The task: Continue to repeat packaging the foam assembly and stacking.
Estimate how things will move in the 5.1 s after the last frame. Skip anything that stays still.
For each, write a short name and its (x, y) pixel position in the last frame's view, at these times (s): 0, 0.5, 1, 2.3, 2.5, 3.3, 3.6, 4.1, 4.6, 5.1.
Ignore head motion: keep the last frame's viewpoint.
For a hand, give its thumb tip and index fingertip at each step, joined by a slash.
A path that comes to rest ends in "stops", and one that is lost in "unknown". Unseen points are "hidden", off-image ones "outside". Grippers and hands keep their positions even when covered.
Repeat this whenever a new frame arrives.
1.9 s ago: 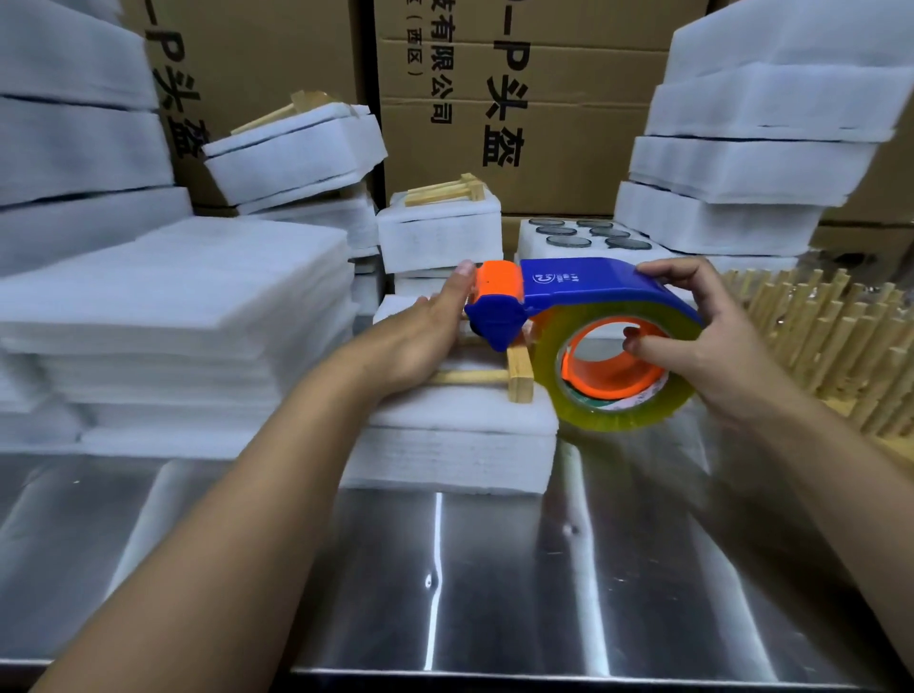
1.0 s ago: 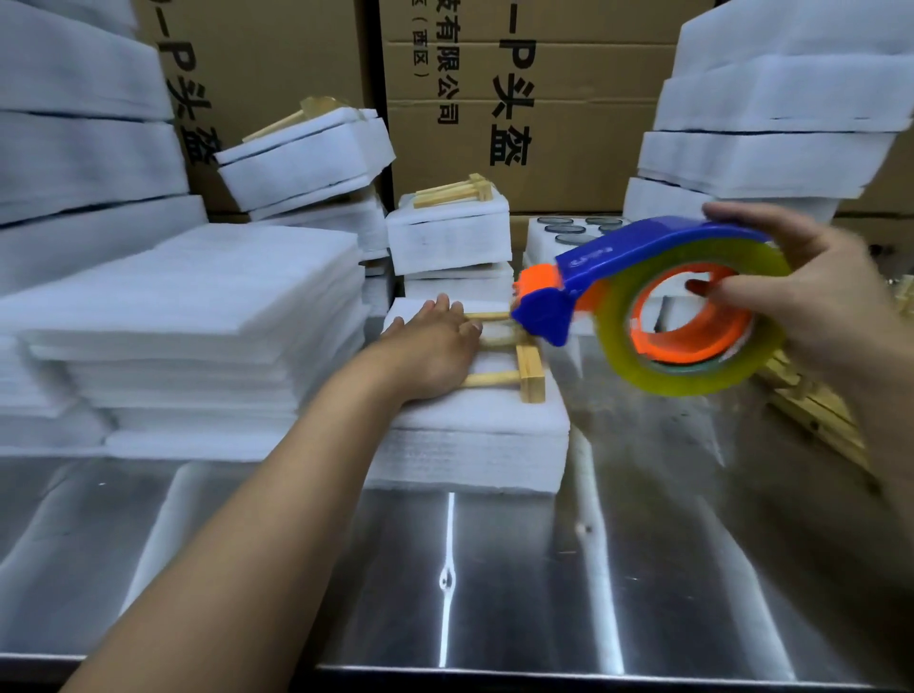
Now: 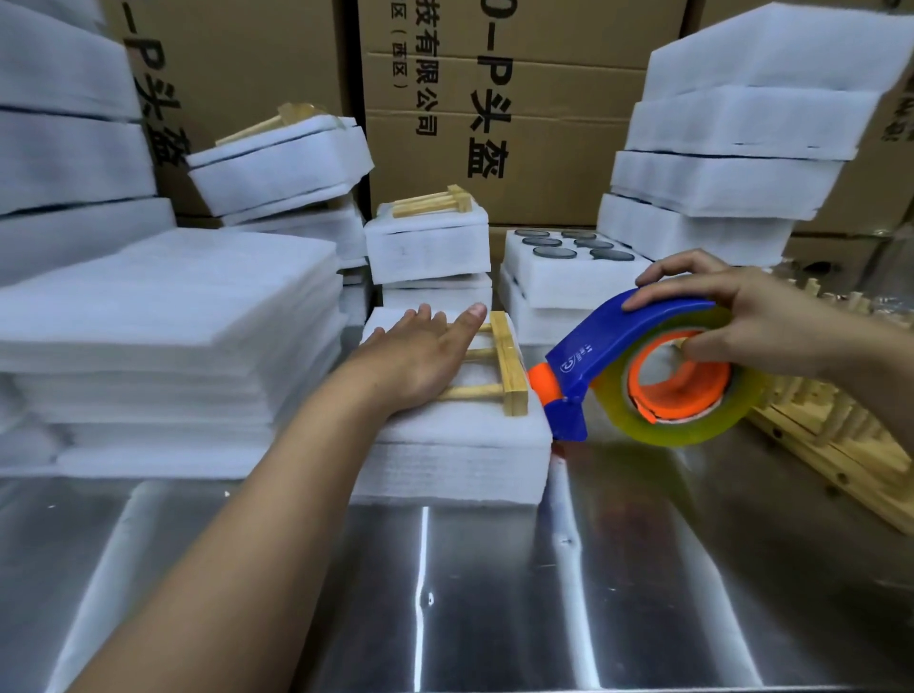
blue and orange tape dispenser: (654, 364) (655, 370) (636, 362) (649, 389) (666, 390) stops
foam package with wooden rack: (457, 426) (457, 426) (457, 426) (457, 426) (457, 426) (435, 418) (434, 415) (451, 415) (468, 413) (468, 417)
left hand: (476, 309)/(452, 305) (478, 315)/(447, 307) (481, 316)/(451, 308) (479, 318)/(453, 311) (479, 317)/(452, 312) (423, 289)/(412, 274) (371, 279)/(386, 328) (378, 290)/(415, 337) (344, 322)/(391, 341) (396, 305)/(423, 324)
right hand: (673, 349)/(627, 311) (669, 344)/(619, 312) (638, 334)/(581, 318) (660, 389)/(635, 331) (586, 295)/(588, 236) (522, 317)/(499, 331) (530, 317)/(493, 334) (537, 321)/(508, 341) (558, 320)/(534, 333) (548, 302)/(527, 318)

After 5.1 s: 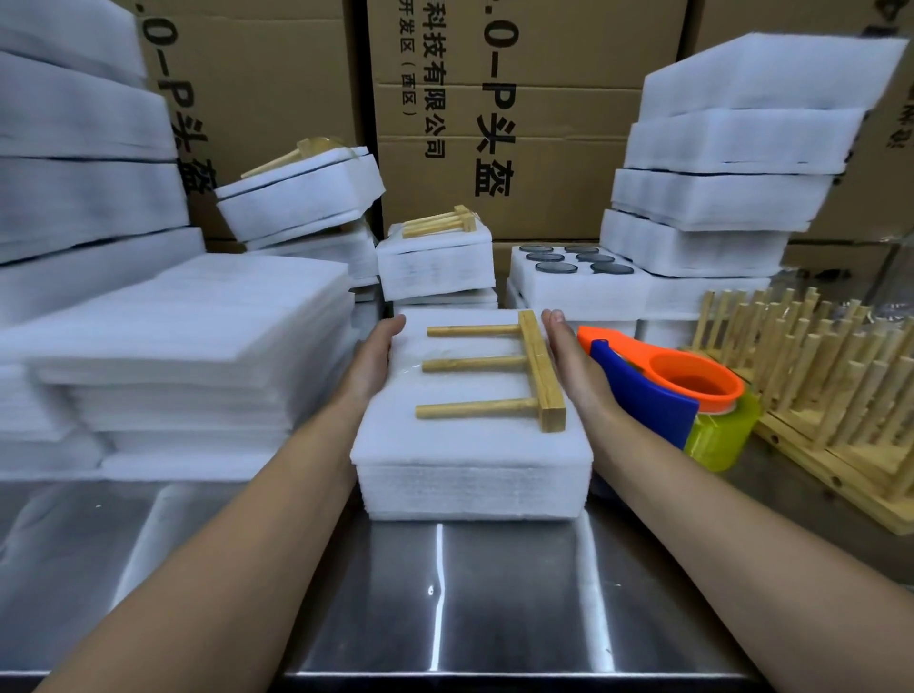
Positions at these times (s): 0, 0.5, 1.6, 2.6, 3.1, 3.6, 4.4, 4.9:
foam package with wooden rack: (471, 424) (470, 417) (465, 147) (428, 200) stops
foam block holding six glass cups: (578, 280) (578, 280) (578, 280) (563, 280) (566, 245) (558, 260) (484, 414) (491, 421)
left hand: (404, 321)/(430, 338) (411, 332)/(435, 338) (418, 333)/(423, 340) (446, 340)/(457, 343) (449, 345)/(457, 348) (446, 351)/(457, 348) (417, 337)/(430, 340) unknown
right hand: (546, 316)/(526, 331) (564, 308)/(541, 319) (499, 104)/(510, 139) (586, 285)/(551, 269) (585, 276)/(571, 234) (606, 309)/(574, 254) (501, 501)/(469, 442) (231, 399)/(212, 324)

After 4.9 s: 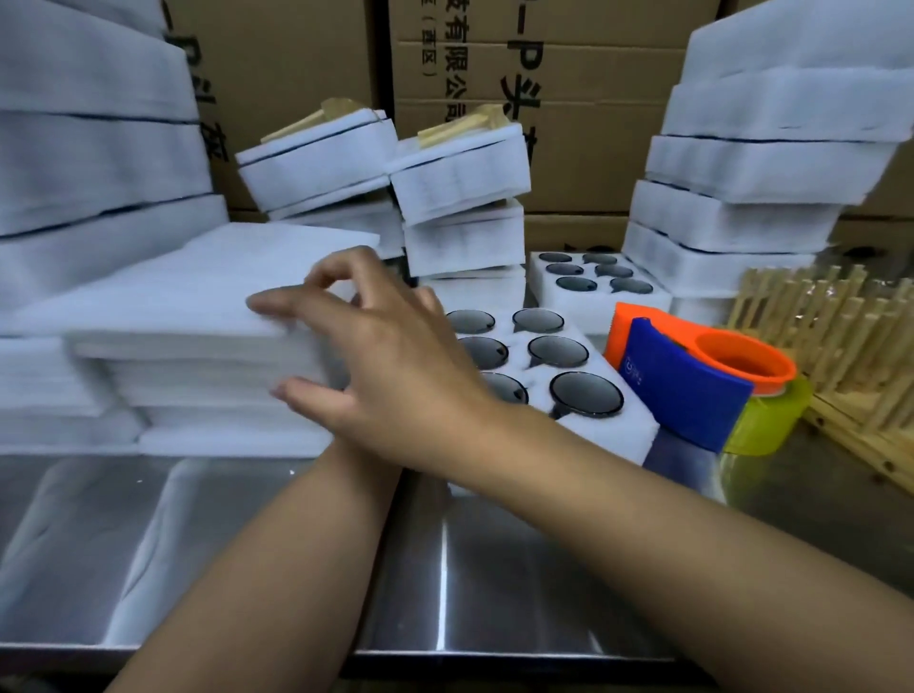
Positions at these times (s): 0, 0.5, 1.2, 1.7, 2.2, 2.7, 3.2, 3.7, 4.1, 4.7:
foam block holding six glass cups: (529, 399) (534, 405) (529, 443) (549, 451) stops
white foam sheet: (236, 279) (432, 239) (519, 354) (532, 357) (547, 359) (551, 359) (548, 363) (545, 371) stops
wooden three-peg rack: hidden hidden hidden hidden hidden hidden (648, 295) (575, 304) (571, 321) (540, 281)
right hand: (280, 377)/(257, 298) (539, 269)/(532, 235) (621, 395)/(605, 381) (632, 377)/(612, 391) (806, 280)/(794, 270) (828, 286)/(807, 254) (727, 245)/(759, 224) (620, 346)/(619, 345) (794, 248)/(737, 260) (605, 362)/(607, 278)

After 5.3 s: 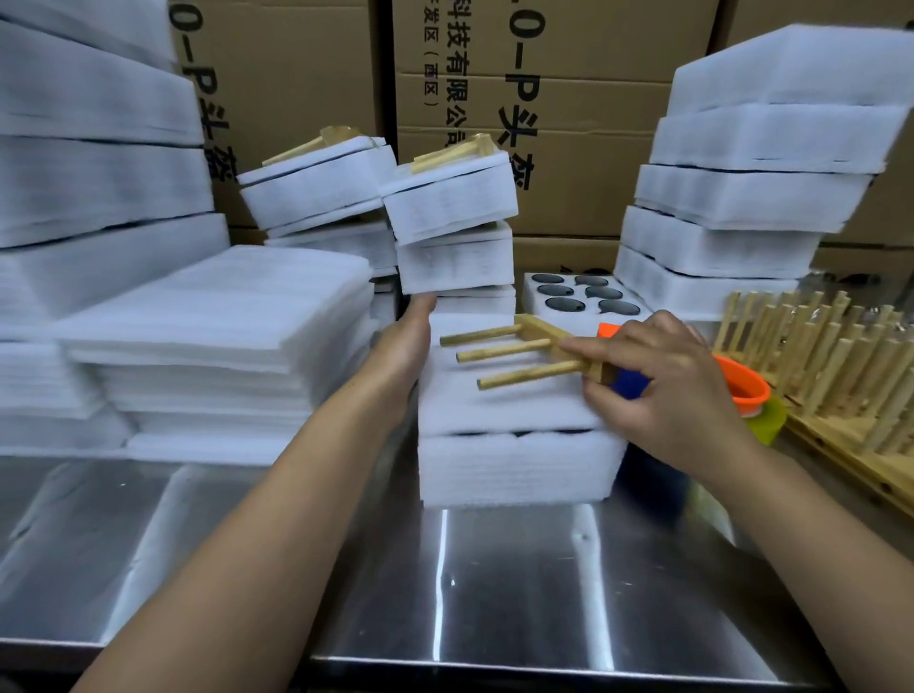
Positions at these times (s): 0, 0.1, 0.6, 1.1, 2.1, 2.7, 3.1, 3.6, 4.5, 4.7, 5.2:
blue and orange tape dispenser: (731, 393) (731, 393) (731, 393) (731, 393) (731, 393) (731, 393) (669, 395) (701, 304) (655, 261) (613, 262) (564, 266)
wooden three-peg rack: (528, 353) (526, 360) (529, 364) (536, 366) (537, 367) (546, 364) (534, 366) stops
left hand: (437, 290)/(448, 321) (442, 292)/(452, 321) (452, 304)/(461, 335) (460, 309)/(432, 316) (466, 312)/(453, 323) (474, 323)/(450, 327) (477, 322)/(445, 322) (477, 319)/(461, 333) (451, 221)/(522, 247) (429, 217)/(497, 256) (427, 260)/(450, 261)
right hand: (581, 375)/(561, 341) (567, 390)/(551, 359) (626, 308)/(587, 344) (590, 330)/(569, 364) (552, 402)/(545, 374) (568, 359)/(562, 345) (636, 389)/(679, 330) (709, 300)/(714, 298) (752, 258)/(756, 252) (697, 239)/(701, 236) (677, 245)/(605, 194)

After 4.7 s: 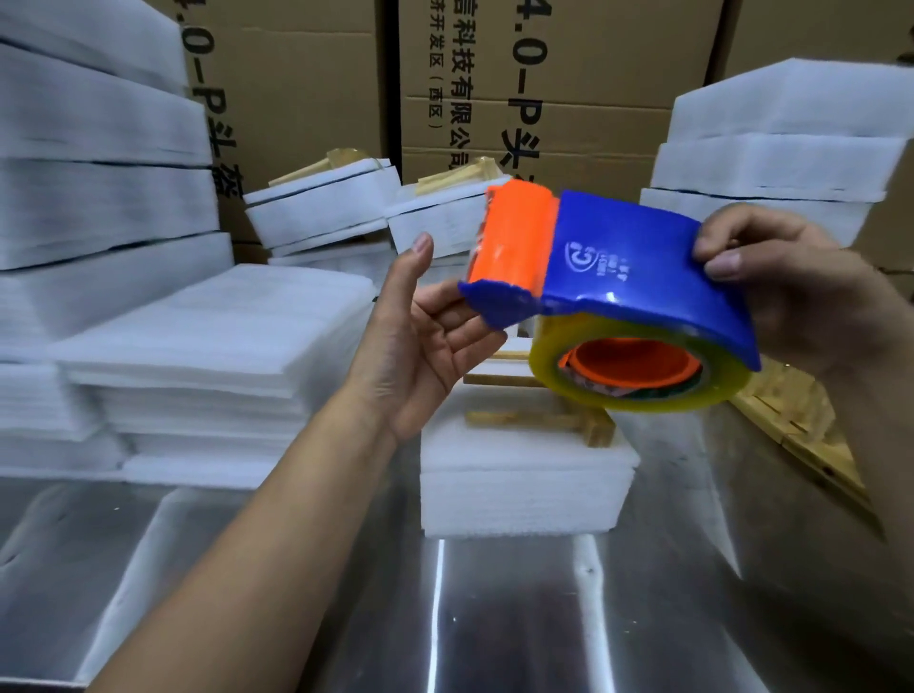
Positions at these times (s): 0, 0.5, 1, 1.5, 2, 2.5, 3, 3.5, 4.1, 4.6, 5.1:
blue and orange tape dispenser: (621, 293) (573, 298) (553, 310) (546, 309) (662, 315) (695, 310) (682, 329) (643, 357) stops
left hand: (436, 244)/(504, 283) (433, 285)/(455, 285) (436, 281)/(454, 299) (433, 287)/(443, 304) (440, 304)/(441, 332) (453, 293)/(453, 322) (397, 318)/(382, 357) (384, 398)/(368, 379) (413, 435)/(406, 446) (414, 447)/(391, 404) (405, 436)/(398, 428)
right hand: (705, 270)/(711, 270) (688, 280)/(613, 225) (586, 344)/(623, 231) (590, 328)/(631, 249) (710, 313)/(748, 214) (756, 314)/(786, 211) (728, 323)/(752, 241) (685, 359)/(698, 292) (679, 367)/(693, 300) stops

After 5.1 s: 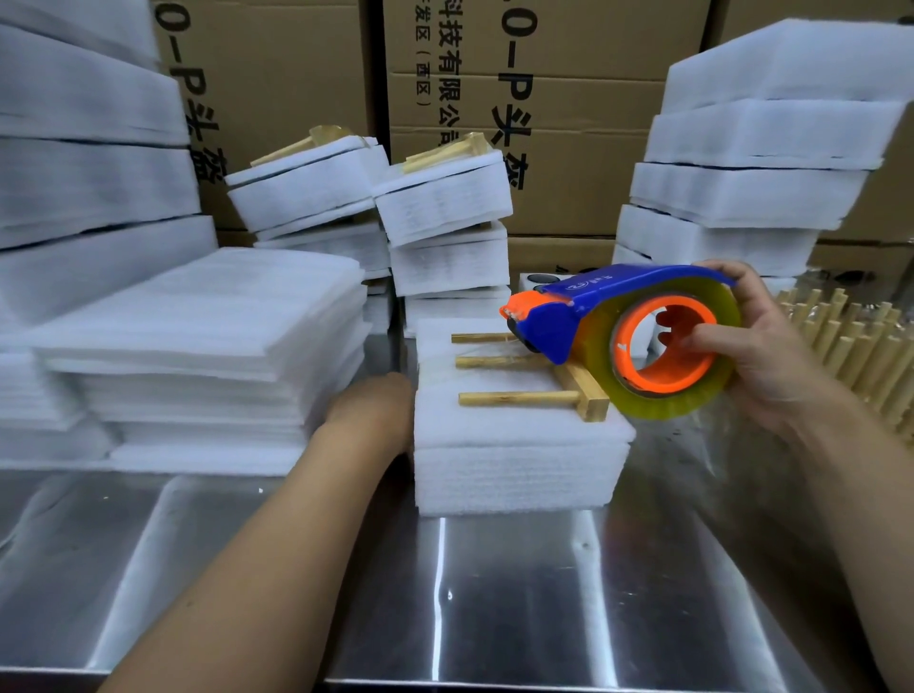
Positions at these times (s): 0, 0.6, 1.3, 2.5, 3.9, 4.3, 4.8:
blue and orange tape dispenser: (636, 337) (635, 338) (636, 339) (585, 332) (725, 336) (744, 332) hidden
left hand: (398, 418)/(391, 411) (451, 349)/(456, 364) (467, 357)/(470, 359) (468, 344)/(457, 322) (472, 353)/(444, 322) stops
right hand: (674, 348)/(685, 276) (672, 346)/(685, 280) (670, 342)/(690, 282) (619, 355)/(634, 250) (772, 359)/(729, 258) (789, 362)/(753, 255) unknown

